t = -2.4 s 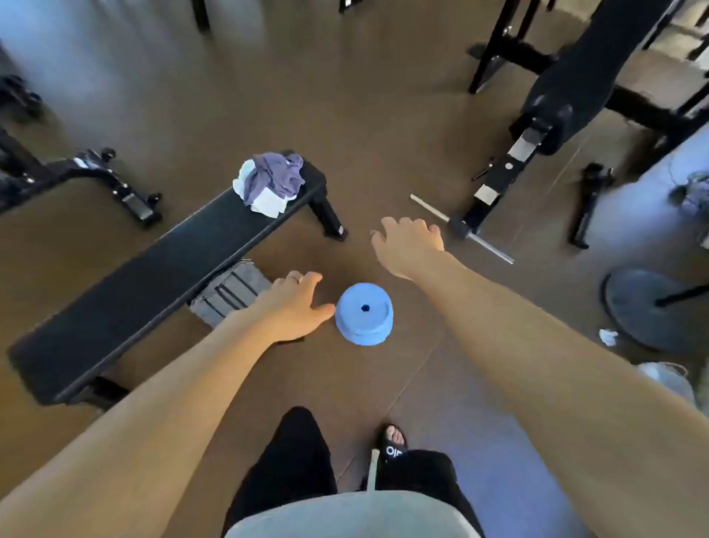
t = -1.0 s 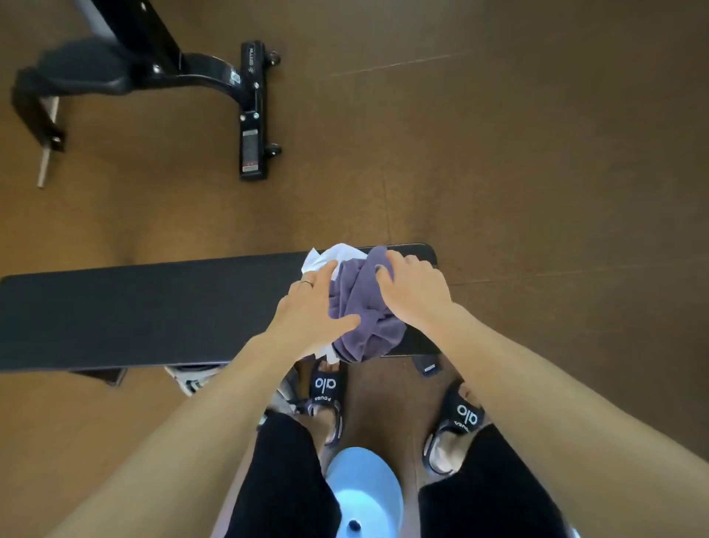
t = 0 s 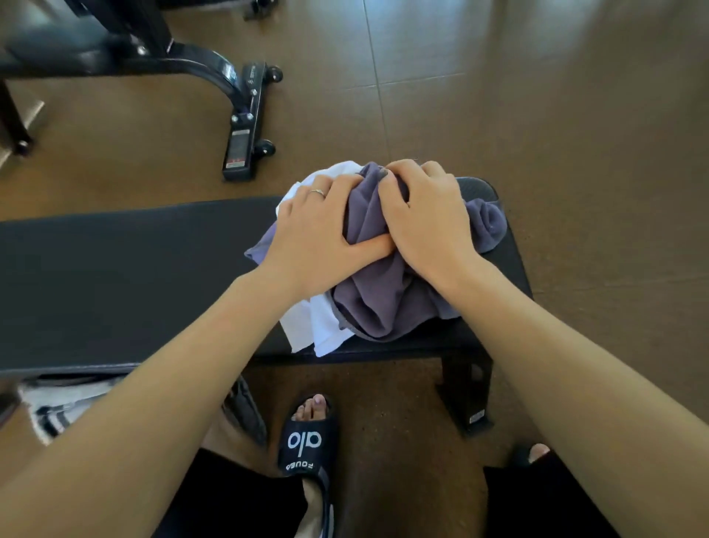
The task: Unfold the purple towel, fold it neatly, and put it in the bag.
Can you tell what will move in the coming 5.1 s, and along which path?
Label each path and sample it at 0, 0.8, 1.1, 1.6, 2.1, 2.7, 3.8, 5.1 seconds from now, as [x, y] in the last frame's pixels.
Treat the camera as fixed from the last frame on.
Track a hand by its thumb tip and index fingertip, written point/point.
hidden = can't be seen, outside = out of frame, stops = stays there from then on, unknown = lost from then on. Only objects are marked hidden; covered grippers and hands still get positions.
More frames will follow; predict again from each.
purple towel: [377, 266] [368, 257] [324, 308] [258, 380] [13, 464] outside [104, 275] [125, 273]
left hand: [398, 232]/[365, 180] [354, 255]/[323, 192] [313, 259]/[285, 256] [206, 291]/[166, 288] outside outside [66, 357]/[42, 358] outside
right hand: [389, 173]/[383, 175] [388, 148]/[391, 131] [359, 202]/[336, 164] [425, 186]/[382, 129] [2, 322]/[22, 311] [31, 264]/outside [192, 318]/[202, 308] [100, 361]/[92, 362]

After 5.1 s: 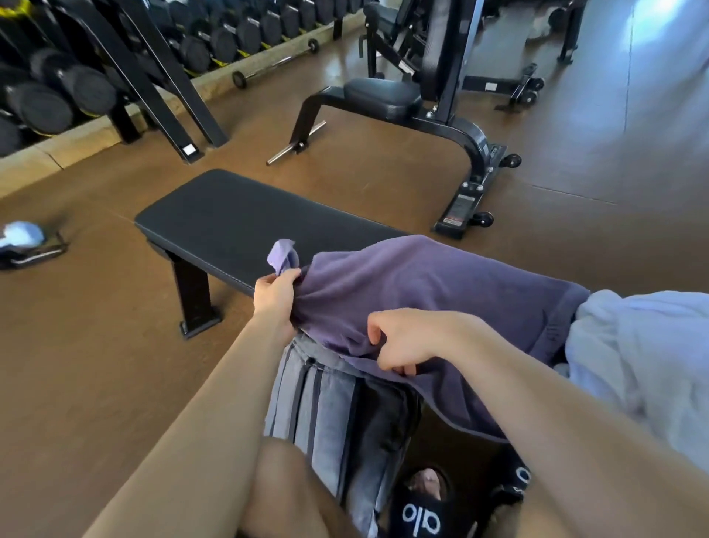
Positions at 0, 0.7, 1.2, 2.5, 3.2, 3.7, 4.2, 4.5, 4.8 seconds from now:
purple towel: [427, 294] [422, 327] [429, 336] [387, 313] [364, 313] [371, 296] [363, 289] [370, 295] [370, 293]
left hand: [300, 270]/[301, 275] [320, 241]/[344, 237] [315, 246]/[333, 248] [293, 247]/[279, 235] [291, 245]/[270, 231] [295, 241]/[270, 222] [451, 367]/[440, 301] [488, 430]/[494, 360] [493, 433]/[517, 372]
right hand: [394, 357]/[378, 351] [346, 227]/[339, 237] [349, 255]/[353, 269] [337, 232]/[334, 217] [288, 207]/[290, 192] [420, 244]/[425, 227] [476, 293]/[482, 267] [491, 290]/[503, 268] [497, 284]/[514, 266]

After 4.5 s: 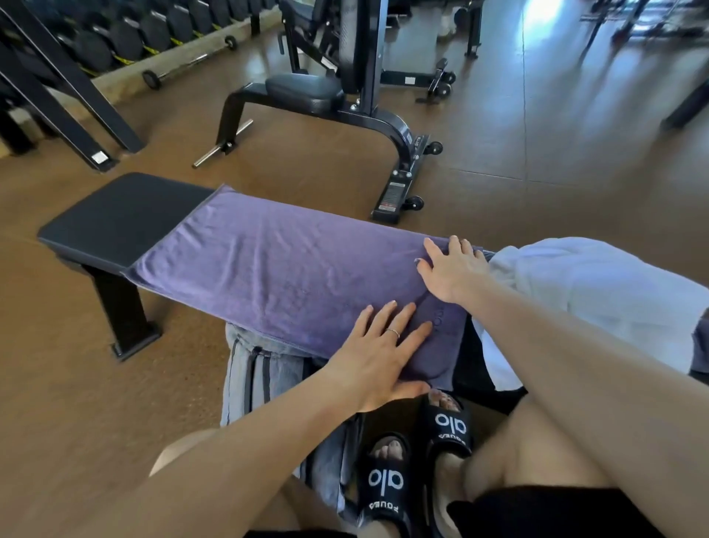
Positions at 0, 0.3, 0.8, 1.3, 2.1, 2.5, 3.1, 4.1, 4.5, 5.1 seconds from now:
purple towel: [310, 277] [310, 276] [310, 280] [295, 264] [250, 253] [244, 259] [242, 258] [319, 270] [347, 270] [359, 268]
left hand: [427, 379]/[427, 318] [432, 382]/[446, 325] [425, 386]/[436, 349] [357, 294]/[353, 307] [147, 270]/[159, 284] [124, 266]/[136, 277] [129, 246]/[131, 247] [295, 247]/[289, 215] [350, 231]/[349, 233] [354, 238]/[351, 244]
right hand: [420, 259]/[429, 239] [424, 253]/[438, 236] [441, 249]/[463, 239] [430, 211]/[430, 201] [297, 158]/[296, 171] [251, 172]/[259, 175] [259, 182]/[260, 183] [366, 223]/[365, 222] [367, 224]/[366, 227] [367, 237]/[366, 236]

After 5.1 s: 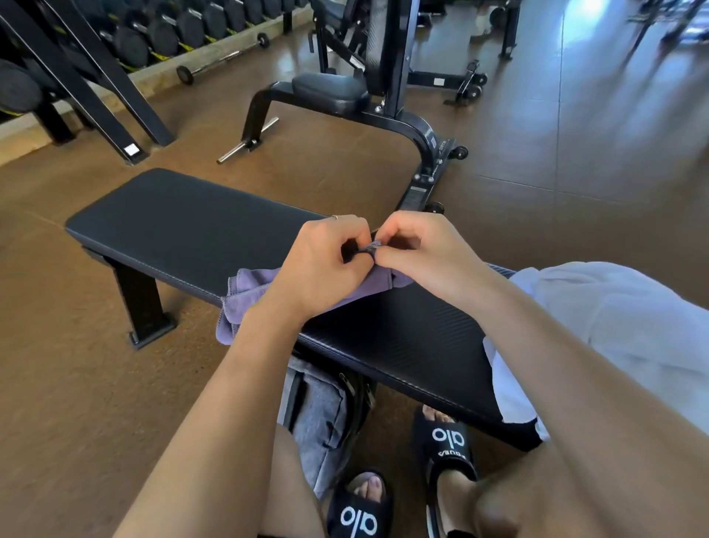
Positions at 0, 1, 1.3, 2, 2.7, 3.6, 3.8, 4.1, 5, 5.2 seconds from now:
purple towel: [366, 284] [374, 282] [367, 289] [324, 305] [318, 316] [323, 283] [310, 284] [295, 274] [281, 265] [287, 263]
left hand: [363, 252]/[359, 259] [353, 268]/[340, 273] [341, 264]/[329, 267] [335, 244]/[330, 241] [315, 268]/[308, 266] [269, 226]/[244, 231] [254, 202]/[221, 210] [215, 179]/[205, 188] [157, 174]/[158, 175] [157, 175]/[158, 173]
right hand: [376, 253]/[374, 252] [416, 223]/[418, 211] [441, 230]/[437, 204] [352, 251]/[348, 249] [350, 246]/[358, 253] [390, 226]/[401, 236] [379, 243]/[387, 250] [383, 243]/[394, 256] [406, 219]/[407, 220] [408, 213]/[413, 214]

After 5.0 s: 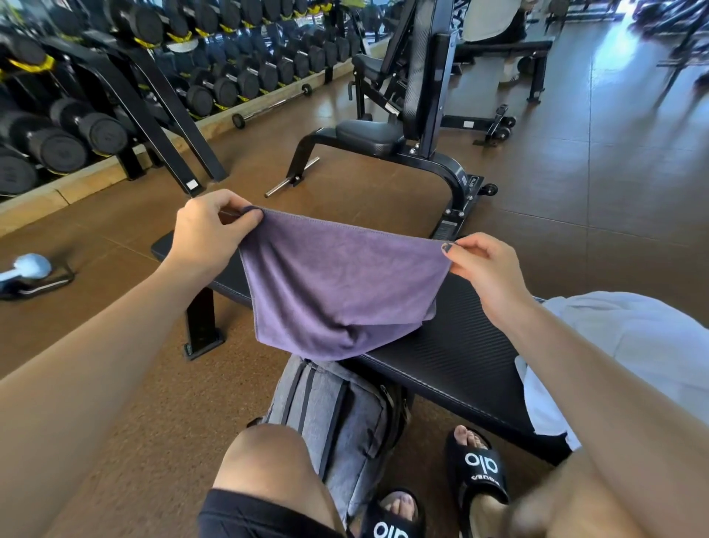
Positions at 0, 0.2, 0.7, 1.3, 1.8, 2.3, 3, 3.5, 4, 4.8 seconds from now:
purple towel: [341, 283] [346, 281] [358, 267] [351, 254] [355, 262] [365, 252] [398, 230] [411, 284] [403, 306] [407, 309]
left hand: [255, 210]/[255, 211] [256, 210]/[256, 209] [244, 192]/[250, 186] [240, 182]/[239, 169] [242, 186]/[237, 175] [249, 182]/[252, 177] [298, 140]/[301, 144] [316, 281]/[320, 285] [299, 327]/[304, 329] [409, 323]/[410, 295]
right hand: [445, 248]/[445, 249] [447, 244]/[451, 244] [466, 199]/[472, 195] [477, 171]/[488, 159] [478, 185]/[468, 173] [495, 176]/[476, 171] [506, 157]/[493, 162] [486, 330]/[476, 328] [450, 373]/[447, 368] [431, 310]/[427, 288]

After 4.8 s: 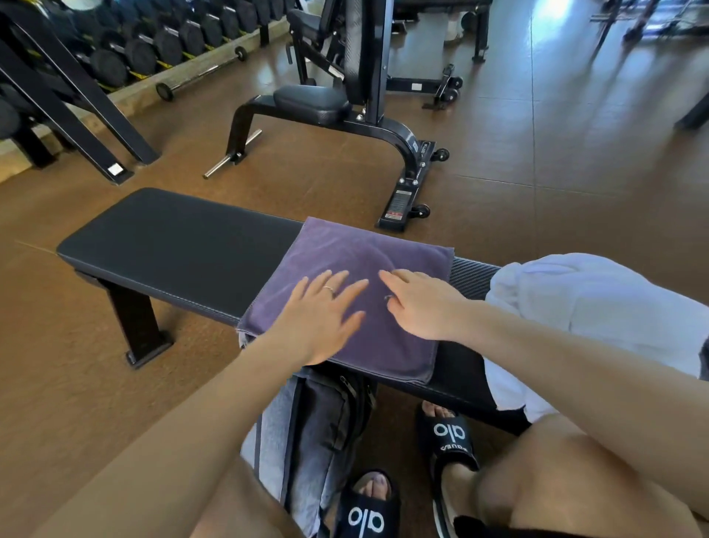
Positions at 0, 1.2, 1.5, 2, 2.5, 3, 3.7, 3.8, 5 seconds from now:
purple towel: [360, 294] [355, 291] [357, 290] [361, 284] [332, 291] [326, 294] [323, 295] [323, 295] [345, 298]
left hand: [363, 309]/[362, 278] [421, 388]/[426, 360] [427, 367]/[426, 361] [350, 333]/[341, 339] [254, 318]/[256, 320] [251, 319]/[247, 330] [249, 323]/[247, 329] [248, 322]/[246, 324] [317, 365]/[306, 355]
right hand: [386, 293]/[381, 268] [441, 248]/[458, 228] [457, 246]/[466, 227] [450, 216]/[451, 202] [366, 220]/[361, 217] [354, 218]/[349, 220] [348, 217]/[346, 217] [347, 214]/[348, 211] [410, 357]/[392, 342]

